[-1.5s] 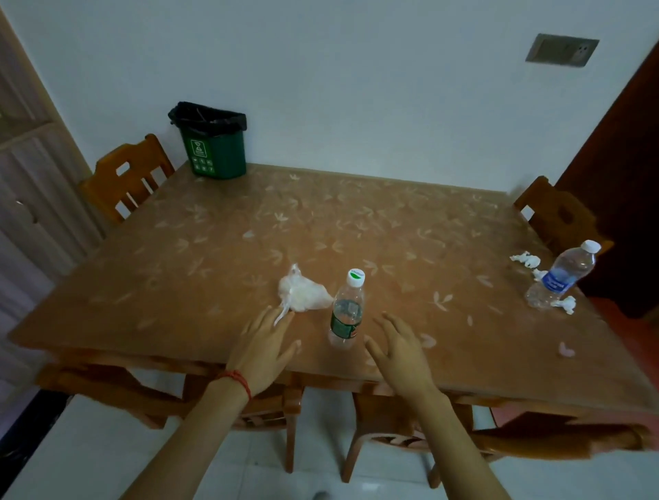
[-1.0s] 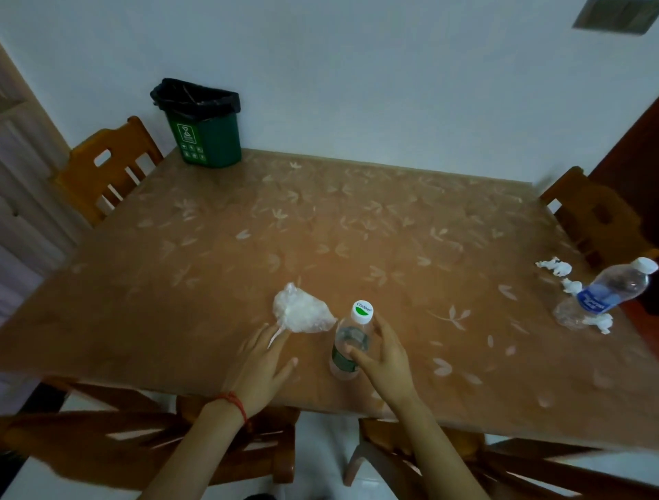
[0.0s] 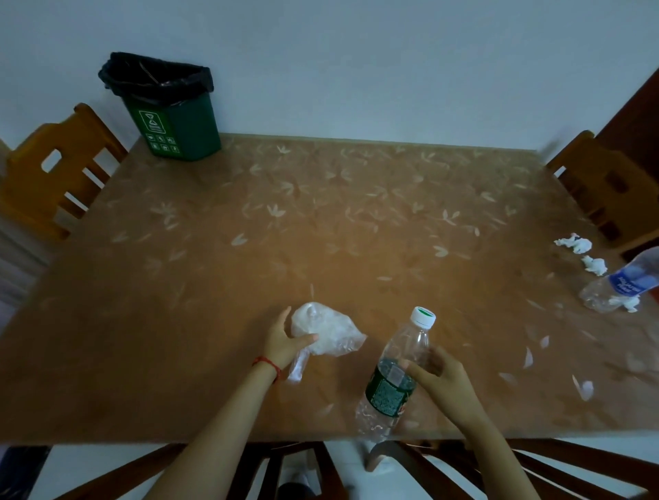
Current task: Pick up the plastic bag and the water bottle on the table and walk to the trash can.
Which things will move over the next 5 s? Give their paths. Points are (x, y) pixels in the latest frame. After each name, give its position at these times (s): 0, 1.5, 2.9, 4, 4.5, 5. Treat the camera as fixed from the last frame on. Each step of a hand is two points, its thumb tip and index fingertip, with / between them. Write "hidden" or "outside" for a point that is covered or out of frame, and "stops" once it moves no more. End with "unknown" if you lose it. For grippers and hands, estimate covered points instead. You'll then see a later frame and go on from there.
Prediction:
white plastic bag: (325, 330) (258, 331) hidden hidden outside outside
clear water bottle with green label: (394, 377) (344, 355) outside outside outside outside
left hand: (313, 341)/(288, 317) (247, 337)/(232, 323) unknown
right hand: (400, 362)/(403, 346) (347, 344)/(352, 325) unknown

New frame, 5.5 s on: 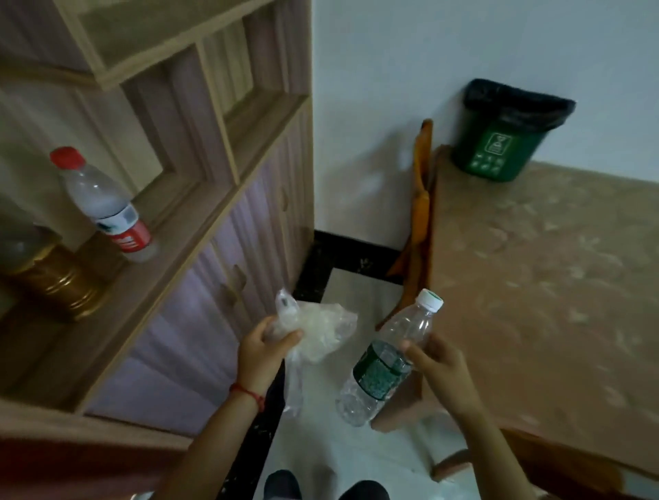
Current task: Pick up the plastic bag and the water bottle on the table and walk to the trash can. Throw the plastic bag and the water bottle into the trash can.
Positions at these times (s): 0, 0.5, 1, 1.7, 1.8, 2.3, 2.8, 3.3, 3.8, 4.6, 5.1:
white plastic bag: (317, 328) (332, 250) (336, 175) (367, 121) (373, 114) (416, 102) (443, 94) (449, 87) (451, 95) (475, 72) (508, 80)
clear water bottle with green label: (388, 360) (378, 269) (370, 179) (394, 110) (397, 106) (421, 88) (451, 91) (510, 63) (525, 67) (501, 87) (501, 87)
left hand: (306, 327)/(293, 321) (318, 248)/(312, 237) (325, 171)/(322, 164) (358, 116)/(356, 111) (367, 107)/(361, 106) (407, 97)/(408, 92) (437, 92)/(437, 87) (444, 85)/(443, 80) (446, 89)/(446, 88) (467, 73)/(463, 68) (506, 78)/(496, 82)
right hand: (400, 343)/(403, 342) (392, 261)/(392, 255) (381, 176)/(387, 175) (406, 109)/(407, 110) (410, 107)/(410, 106) (438, 94)/(441, 97) (470, 99)/(475, 99) (533, 60)/(537, 64) (544, 57)/(548, 74) (477, 110)/(495, 120) (469, 122)/(481, 138)

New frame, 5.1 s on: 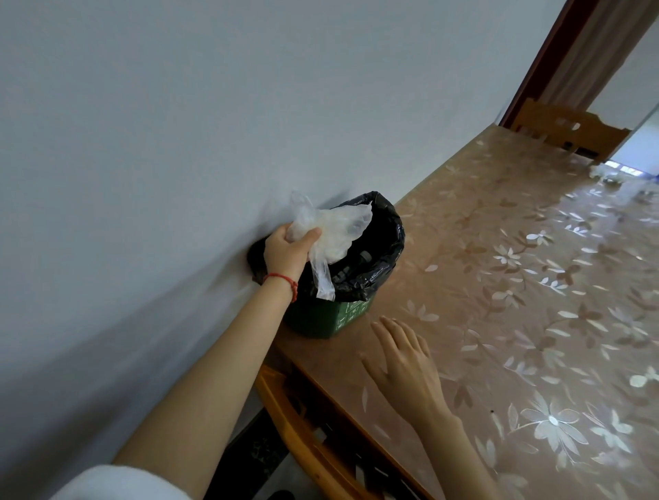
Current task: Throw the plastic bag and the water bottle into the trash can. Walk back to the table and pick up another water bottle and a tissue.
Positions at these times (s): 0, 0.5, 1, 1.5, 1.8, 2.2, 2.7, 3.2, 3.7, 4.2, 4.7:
white plastic bag: (333, 231) (325, 277) (325, 277) (325, 277) (325, 277) hidden hidden hidden hidden hidden hidden
left hand: (322, 227)/(308, 235) (324, 242)/(310, 226) (322, 335)/(317, 304) (349, 389)/(345, 353) (403, 425)/(397, 383) outside/(512, 479) outside outside unknown
right hand: (361, 345)/(375, 332) (360, 347)/(372, 331) (374, 365)/(392, 342) (419, 436)/(448, 416) outside/(524, 487) outside outside unknown

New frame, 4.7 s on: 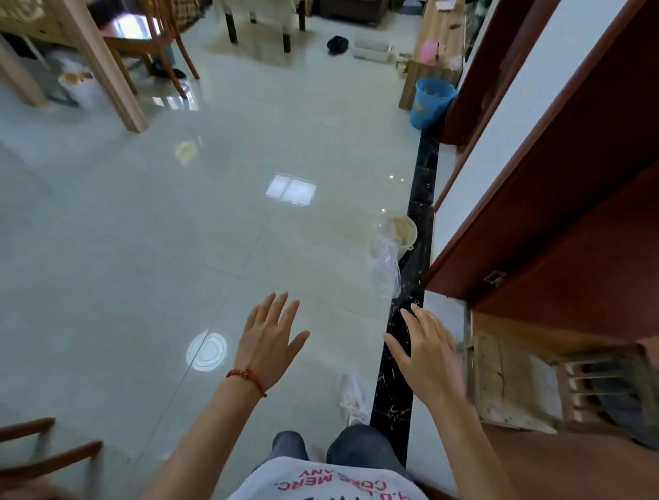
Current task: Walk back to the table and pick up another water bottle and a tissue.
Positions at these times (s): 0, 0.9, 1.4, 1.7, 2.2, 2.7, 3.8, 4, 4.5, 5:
left hand: (304, 316)/(289, 315) (211, 272)/(203, 299) (89, 256)/(91, 288) outside outside outside outside outside outside outside
right hand: (387, 333)/(405, 309) (263, 221)/(268, 221) (147, 208)/(162, 211) (66, 184)/(89, 188) outside outside outside outside outside outside

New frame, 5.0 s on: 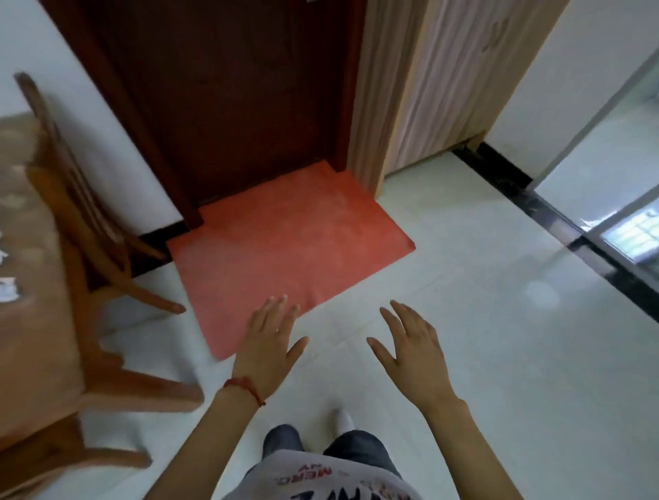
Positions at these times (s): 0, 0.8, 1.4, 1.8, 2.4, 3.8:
left hand: (304, 322)/(288, 318) (234, 238)/(221, 251) (164, 170)/(159, 188) (136, 159)/(133, 180) (74, 189)/(77, 219) outside
right hand: (371, 330)/(383, 318) (296, 236)/(301, 226) (211, 160)/(222, 156) (174, 140)/(182, 142) (102, 162)/(95, 168) outside

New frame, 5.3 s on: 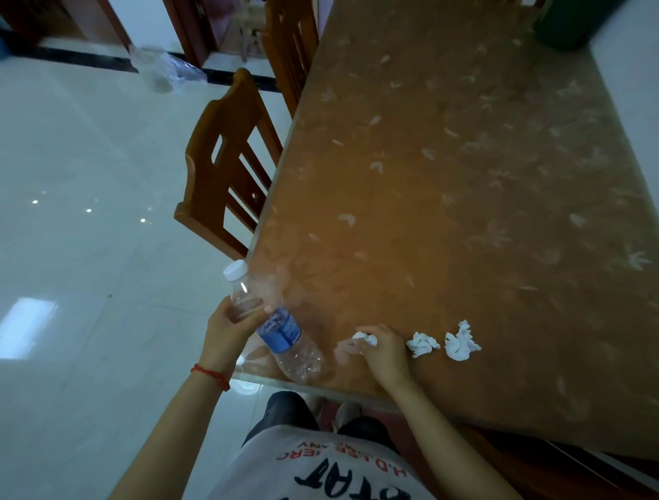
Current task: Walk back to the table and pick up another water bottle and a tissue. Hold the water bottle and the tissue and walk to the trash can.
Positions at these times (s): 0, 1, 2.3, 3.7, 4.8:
clear water bottle with blue label: (275, 325) (128, 423) outside (69, 102) outside
crumpled white tissue: (364, 338) (231, 365) outside (116, 99) outside
left hand: (270, 304)/(258, 290) (87, 424)/(74, 407) outside (46, 72)/(52, 71) outside
right hand: (361, 338)/(354, 331) (217, 361)/(215, 355) outside (112, 91)/(111, 97) outside

